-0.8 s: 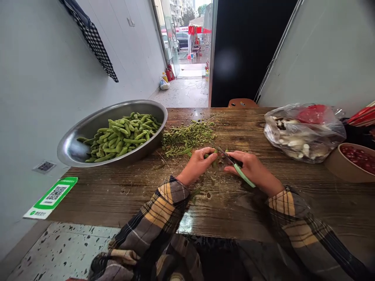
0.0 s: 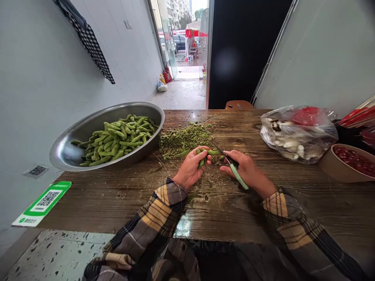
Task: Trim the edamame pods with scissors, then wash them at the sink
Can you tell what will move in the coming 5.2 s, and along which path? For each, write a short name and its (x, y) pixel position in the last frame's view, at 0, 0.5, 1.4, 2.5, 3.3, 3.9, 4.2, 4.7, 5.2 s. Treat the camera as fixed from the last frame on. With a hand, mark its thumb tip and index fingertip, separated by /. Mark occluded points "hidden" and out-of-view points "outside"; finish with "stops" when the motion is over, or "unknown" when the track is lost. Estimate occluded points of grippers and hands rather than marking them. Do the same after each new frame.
scissors with mint-green handles: (230, 164) (232, 166) (242, 154) (230, 165) (229, 165) (226, 167) (235, 163) (239, 164) (236, 162)
handful of green edamame pods: (204, 156) (205, 156) (194, 153) (208, 153) (197, 160) (204, 163) (201, 161) (201, 166) (207, 161)
left hand: (210, 151)/(208, 149) (208, 152)/(207, 149) (198, 147)/(197, 145) (223, 155)/(216, 154) (206, 149)/(200, 149) (212, 152)/(206, 154) (208, 151)/(206, 151) (209, 157)/(208, 153) (221, 162)/(218, 162)
right hand: (220, 168)/(220, 156) (221, 168)/(220, 156) (231, 154)/(232, 145) (220, 173)/(222, 158) (219, 173)/(220, 157) (216, 172)/(216, 158) (224, 163)/(225, 153) (231, 165)/(228, 155) (227, 163)/(224, 152)

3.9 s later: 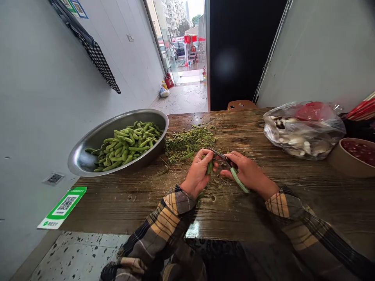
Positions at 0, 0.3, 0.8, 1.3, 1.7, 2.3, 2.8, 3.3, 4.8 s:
scissors with mint-green handles: (231, 167) (239, 163) (244, 164) (241, 162) (237, 160) (233, 164) (233, 165) stops
handful of green edamame pods: (209, 164) (205, 162) (207, 167) (212, 162) (215, 166) (205, 162) (206, 163) (200, 161) (204, 159)
green edamame pod: (228, 156) (228, 156) (228, 156) (228, 156) (224, 163) (208, 150) (212, 150) hidden hidden
left hand: (216, 152)/(210, 155) (212, 152)/(210, 152) (213, 158)/(212, 154) (225, 162)/(223, 162) (230, 167)/(225, 165) (211, 152)/(205, 152) (214, 154)/(209, 154) (208, 151)/(205, 150) (215, 156)/(217, 159)
right hand: (221, 173)/(220, 159) (229, 163)/(229, 154) (236, 164)/(233, 155) (232, 163)/(229, 152) (228, 165)/(224, 154) (225, 168)/(224, 158) (224, 166)/(224, 157) (223, 170)/(222, 160) (223, 171)/(222, 159)

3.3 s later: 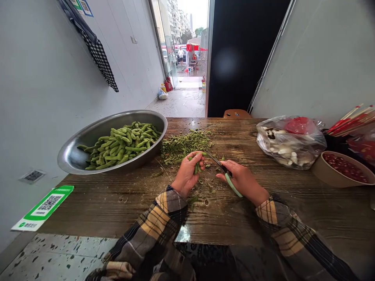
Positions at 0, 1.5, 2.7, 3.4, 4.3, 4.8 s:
scissors with mint-green handles: (226, 173) (227, 172) (229, 172) (235, 162) (244, 156) (243, 156)
handful of green edamame pods: (196, 165) (201, 163) (201, 166) (137, 129) hidden hidden
green edamame pod: (234, 179) (234, 179) (234, 179) (234, 179) (234, 179) (224, 158)
left hand: (205, 155)/(202, 154) (212, 160)/(213, 163) (210, 161)/(208, 164) (146, 128)/(142, 120) (210, 147)/(211, 147) (222, 163)/(221, 163)
right hand: (217, 175)/(217, 165) (218, 176)/(217, 164) (220, 175)/(219, 163) (226, 164)/(226, 156) (235, 155)/(233, 148) (235, 155)/(233, 148)

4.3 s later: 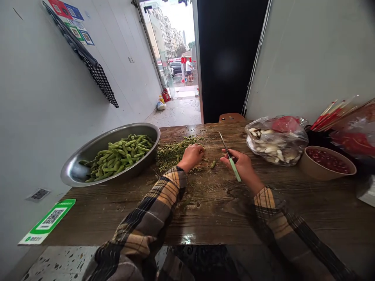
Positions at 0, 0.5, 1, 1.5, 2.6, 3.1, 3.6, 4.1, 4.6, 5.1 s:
scissors with mint-green handles: (230, 158) (230, 158) (224, 166) (221, 169) (214, 178) (215, 177) (215, 173) (212, 176) (211, 176) (215, 170)
green edamame pod: (213, 165) (213, 162) (196, 165) (189, 166) (191, 169) (189, 169) (185, 163) (189, 167) (185, 167) (181, 168)
left hand: (201, 152)/(203, 152) (214, 167)/(213, 167) (203, 168)/(203, 166) (197, 165)/(200, 163) (202, 171)/(203, 172) (200, 170)/(199, 172) (192, 163)/(191, 161) (197, 167)/(196, 167) (195, 165)/(194, 168) (185, 164)/(185, 163)
right hand: (221, 158)/(221, 152) (221, 158)/(221, 152) (214, 164)/(215, 158) (212, 170)/(212, 162) (205, 185)/(203, 171) (207, 182)/(206, 170) (207, 179)/(207, 165) (205, 180)/(205, 167) (206, 180)/(205, 169) (210, 172)/(212, 163)

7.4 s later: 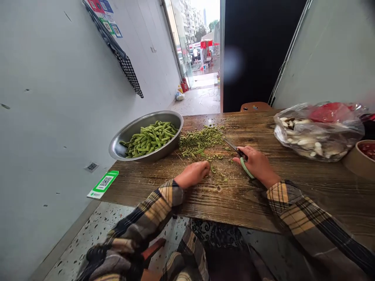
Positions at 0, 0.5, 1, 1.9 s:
scissors with mint-green handles: (241, 156) (241, 155) (239, 155) (241, 148)
left hand: (208, 172)/(210, 176) (158, 134)/(153, 122) (138, 147)/(136, 145) (141, 147)/(139, 145)
right hand: (234, 158)/(235, 150) (235, 157)/(236, 149) (239, 160)/(234, 148) (243, 153)/(241, 142)

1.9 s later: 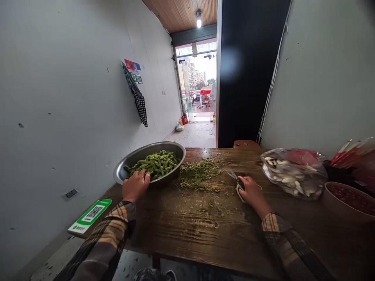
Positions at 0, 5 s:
pile of green pod trimmings: (200, 173) (189, 171)
left hand: (148, 173)/(146, 172) (133, 204)/(141, 193)
right hand: (240, 187)/(238, 176) (177, 184)/(191, 175)

